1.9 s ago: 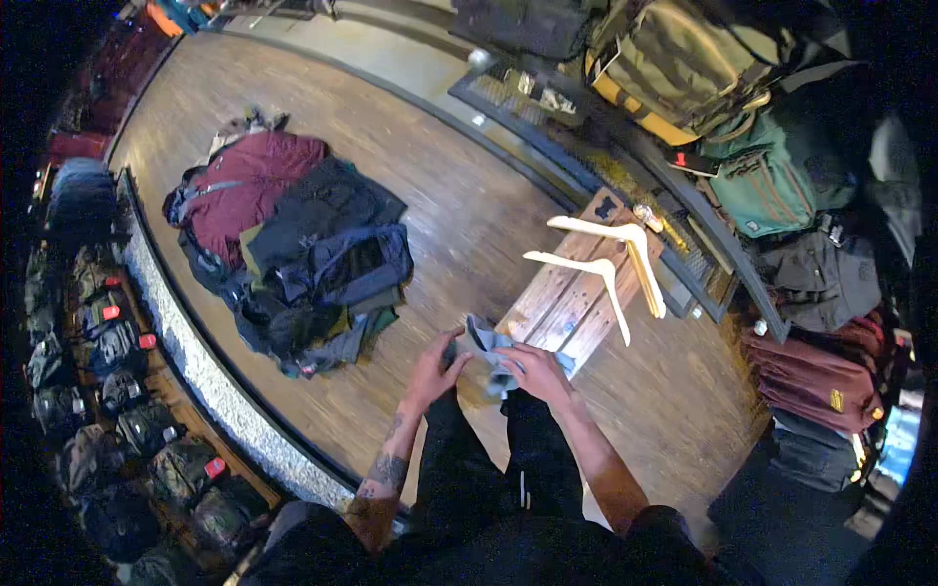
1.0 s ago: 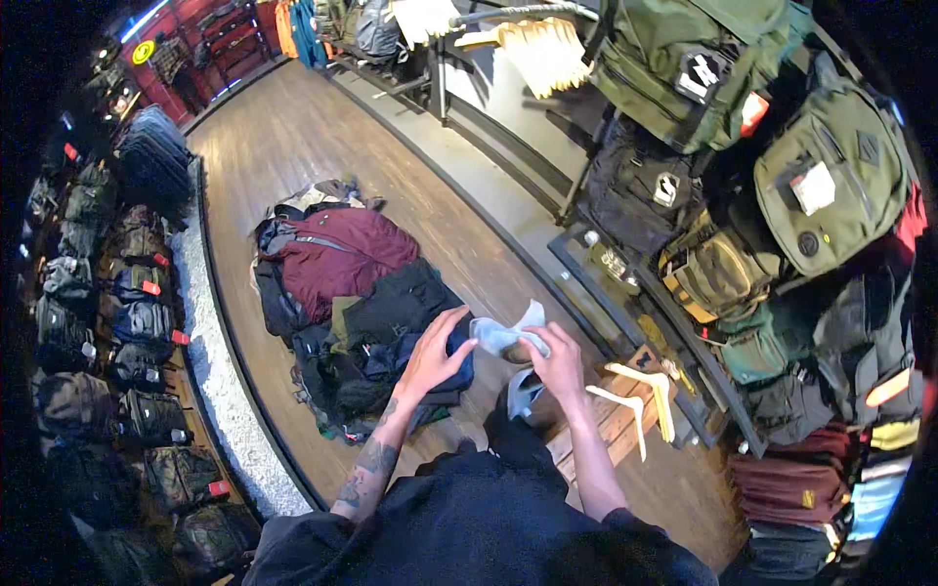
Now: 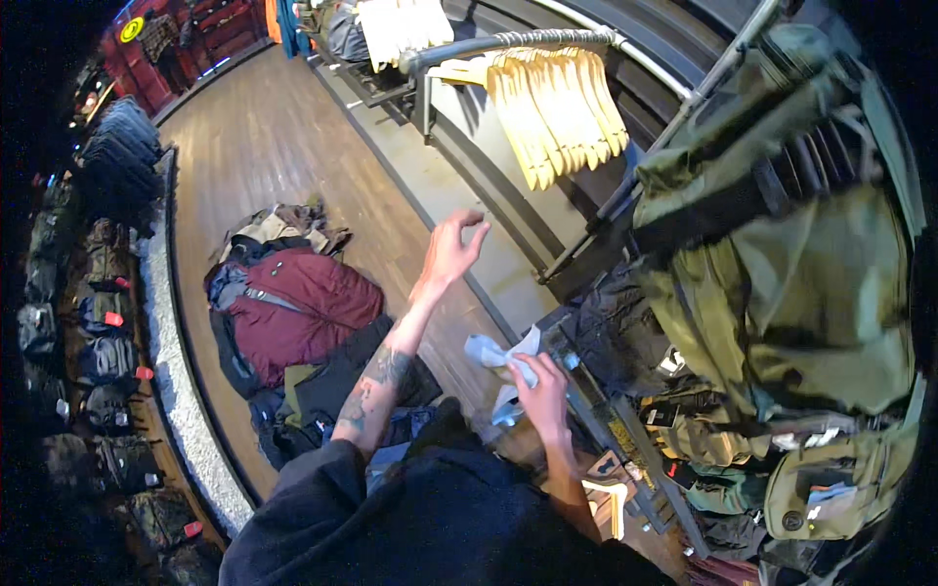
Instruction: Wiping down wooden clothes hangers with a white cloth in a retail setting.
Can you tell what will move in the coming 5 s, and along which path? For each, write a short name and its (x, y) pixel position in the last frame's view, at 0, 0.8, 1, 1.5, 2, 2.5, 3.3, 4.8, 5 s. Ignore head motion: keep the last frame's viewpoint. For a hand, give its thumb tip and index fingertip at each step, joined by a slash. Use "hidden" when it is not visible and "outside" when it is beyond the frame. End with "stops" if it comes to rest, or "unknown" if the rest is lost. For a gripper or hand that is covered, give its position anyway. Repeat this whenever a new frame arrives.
pale blue-white cloth: (507, 360) (503, 383) (490, 397) (510, 477) (520, 562) (503, 579) outside outside outside
wooden clothes hanger: (498, 100) (495, 105) (453, 117) (463, 214) (498, 532) (527, 558) (533, 565) outside outside
left hand: (485, 227)/(479, 217) (518, 140)/(508, 149) (476, 147)/(469, 160) (473, 219)/(467, 223) (493, 519)/(488, 517) (500, 546)/(498, 539) (511, 535)/(510, 522) outside outside
right hand: (515, 368)/(519, 358) (505, 388)/(511, 378) (493, 404)/(498, 393) (504, 483)/(511, 473) (500, 559)/(518, 551) (507, 576)/(513, 570) outside outside outside

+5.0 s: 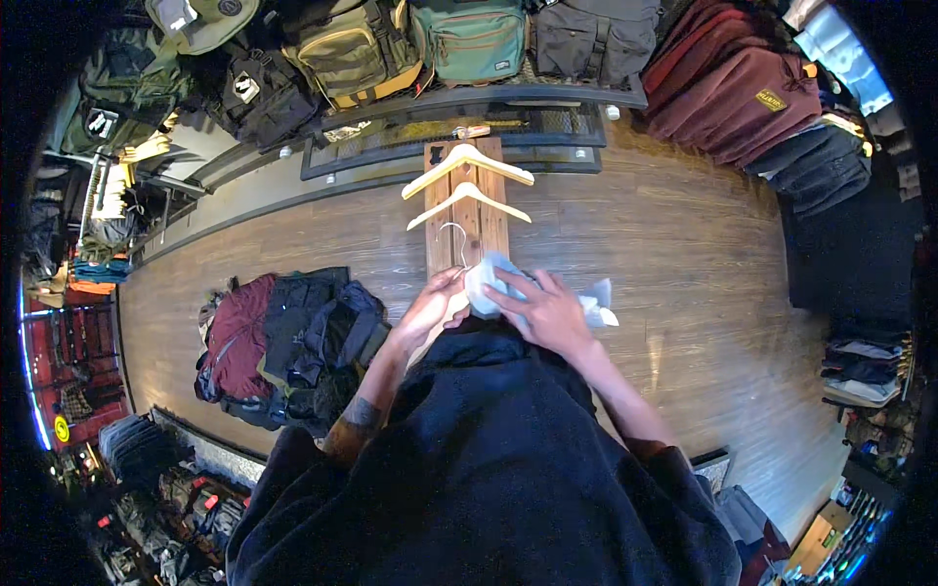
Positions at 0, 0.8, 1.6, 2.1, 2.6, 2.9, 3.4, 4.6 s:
pale blue-white cloth: (498, 284) (497, 285) (488, 283) (500, 305) (469, 359) (499, 408) (463, 498) (467, 504)
wooden clothes hanger: (467, 289) (424, 281) (440, 278) (441, 308) (436, 364) (429, 407) (419, 487) (428, 493)
left hand: (466, 276)/(476, 282) (412, 270)/(422, 281) (429, 260)/(444, 275) (425, 292)/(445, 306) (426, 344)/(448, 354) (416, 396)/(437, 405) (407, 479)/(426, 490) (419, 487)/(433, 496)
right hand: (507, 312)/(486, 289) (514, 306)/(487, 284) (497, 304)/(476, 280) (516, 330)/(491, 307) (475, 379)/(452, 358) (507, 427)/(487, 408) (475, 510)/(452, 499) (481, 512)/(461, 503)

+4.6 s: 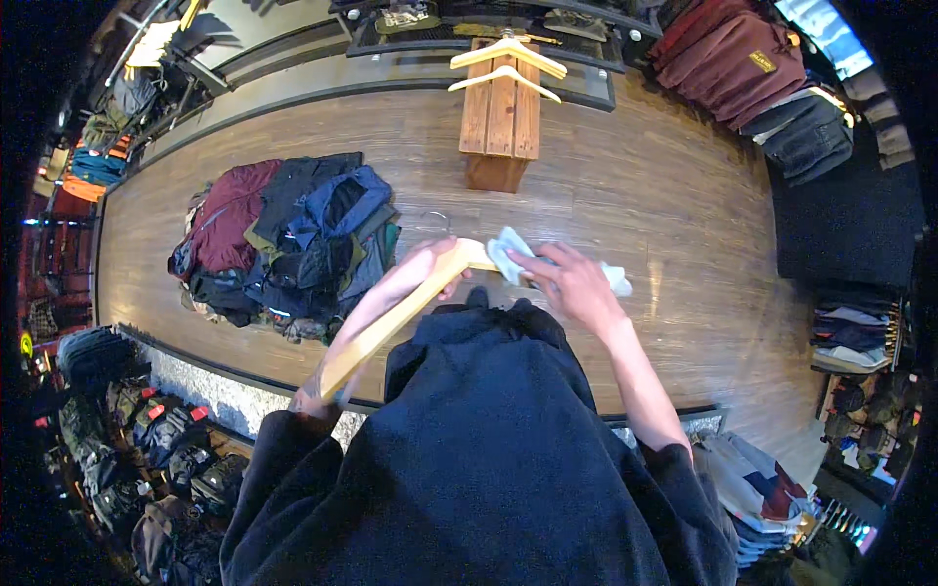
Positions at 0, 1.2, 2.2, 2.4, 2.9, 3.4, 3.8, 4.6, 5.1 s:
pale blue-white cloth: (519, 258) (506, 236) (524, 238) (501, 246) (521, 248) (538, 245) (507, 232) (450, 284) (498, 276)
wooden clothes hanger: (463, 256) (463, 256) (461, 244) (462, 256) (464, 256) (445, 252) (466, 263) (447, 270) (472, 255)
left hand: (455, 240)/(467, 267) (453, 242)/(469, 253) (444, 226)/(462, 247) (462, 242)/(471, 261) (451, 240)/(467, 259) (427, 236)/(446, 251) (457, 231)/(480, 238) (454, 214)/(483, 218) (453, 315)/(467, 299)
right hand: (533, 279)/(513, 253) (512, 268)/(491, 243) (523, 259)/(509, 236) (506, 266)/(487, 244) (523, 268)/(508, 248) (540, 267)/(526, 247) (490, 267)/(478, 249) (467, 342)/(451, 333) (520, 338)/(509, 327)

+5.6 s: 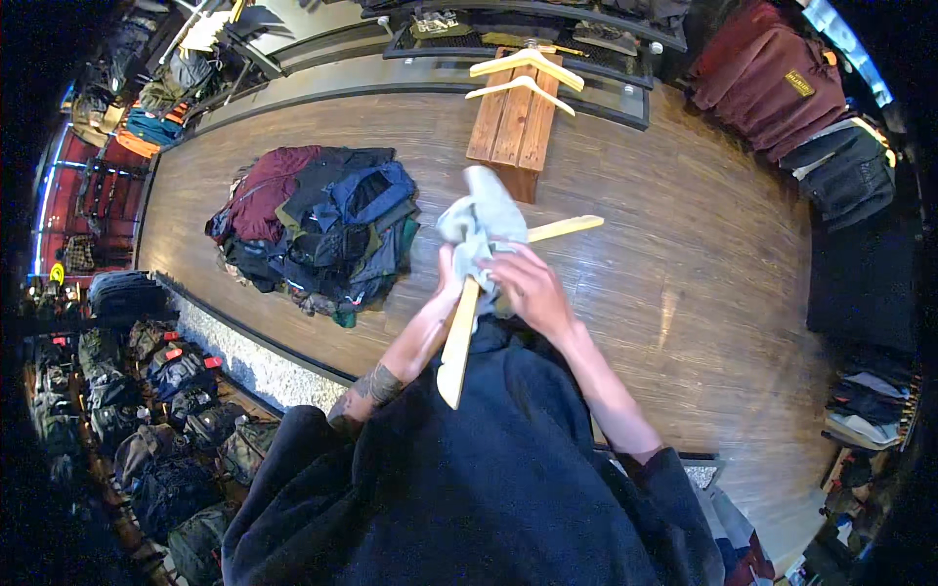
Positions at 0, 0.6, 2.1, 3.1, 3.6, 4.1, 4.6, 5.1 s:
pale blue-white cloth: (482, 231) (495, 193) (414, 119) (496, 47) (516, 66) (500, 58) (530, 25) outside
wooden clothes hanger: (473, 272) (487, 253) (402, 110) (483, 63) (455, 40) (434, 59) (458, 55) (479, 22)
left hand: (465, 249)/(471, 246) (461, 213)/(491, 219) (381, 110)/(400, 107) (451, 61)/(472, 57) (435, 39)/(455, 33) (414, 62)/(434, 54) (436, 47)/(441, 55) (476, 19)/(479, 18)
right hand: (496, 280)/(480, 265) (507, 248)/(490, 231) (420, 124)/(414, 127) (509, 53)/(503, 59) (524, 65)/(511, 60) (491, 64)/(487, 62) (547, 1)/(545, 3) outside

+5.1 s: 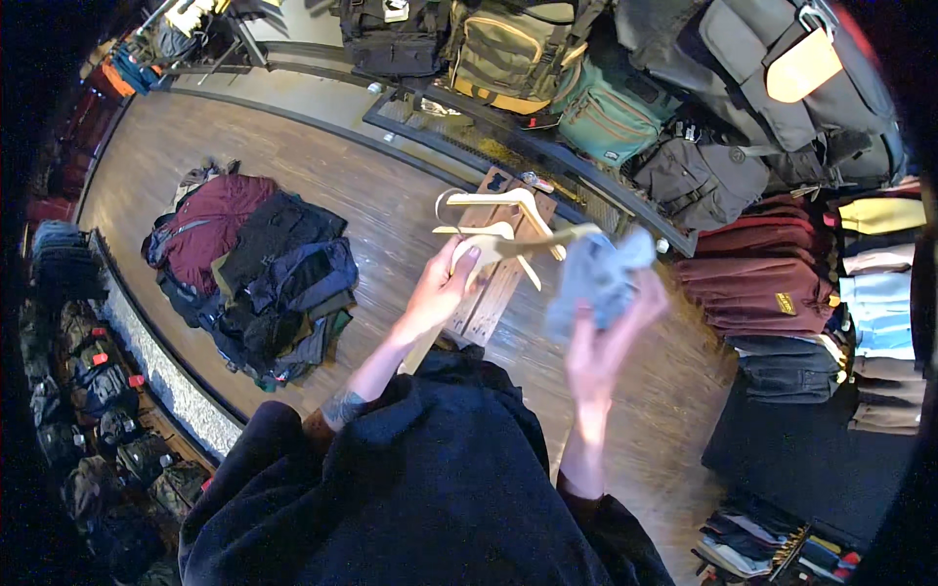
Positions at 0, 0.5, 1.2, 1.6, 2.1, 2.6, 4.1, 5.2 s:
pale blue-white cloth: (596, 278) (581, 269) (567, 315) (525, 308) (521, 323) (552, 322) (533, 326) (537, 324)
wooden clothes hanger: (476, 252) (458, 271) (479, 303) (480, 309) (476, 316) (464, 307) (457, 316) (468, 315)
left hand: (473, 253)/(479, 237) (450, 258)/(462, 260) (477, 296)/(481, 297) (478, 307)/(476, 304) (468, 315)/(468, 303) (457, 298)/(454, 303) (454, 310)/(456, 311) (465, 309)/(467, 312)
right hand: (574, 294)/(614, 263) (548, 293)/(547, 262) (539, 309)/(557, 307) (491, 305)/(512, 306) (484, 314)/(506, 319) (519, 315)/(537, 321) (494, 326)/(512, 321) (505, 317)/(516, 316)

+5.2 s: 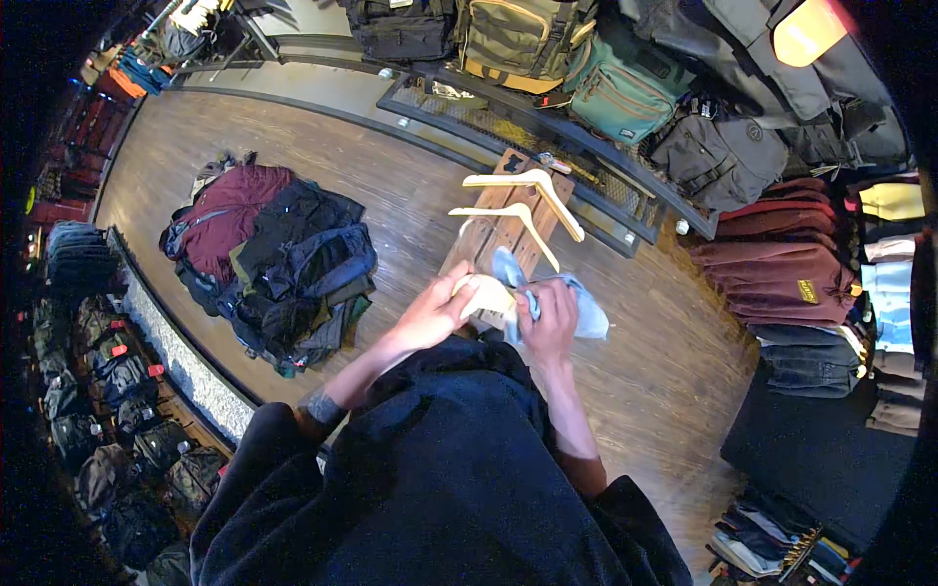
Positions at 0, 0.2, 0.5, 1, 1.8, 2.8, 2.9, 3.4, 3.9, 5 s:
pale blue-white cloth: (551, 302) (566, 306) (535, 284) (572, 279) (521, 249) (462, 276) (466, 274) (453, 287) (461, 335) (459, 297)
wooden clothes hanger: (479, 292) (468, 290) (479, 295) (469, 275) (460, 231) (440, 230) (439, 225) (423, 230) (366, 230) (419, 248)
left hand: (476, 285)/(479, 288) (462, 280)/(467, 282) (479, 281)/(486, 266) (459, 261)/(469, 262) (441, 221)/(449, 215) (414, 212)/(453, 189) (413, 209)/(459, 187) (402, 210)/(449, 191) (346, 213)/(371, 191) (403, 215)/(414, 214)
right hand: (519, 294)/(530, 293) (539, 294)/(549, 294) (486, 285)/(497, 280) (541, 270)/(551, 269) (537, 222)/(539, 216) (443, 300)/(455, 232) (444, 301)/(451, 234) (445, 320)/(438, 263) (455, 369)/(437, 324) (445, 321)/(445, 272)

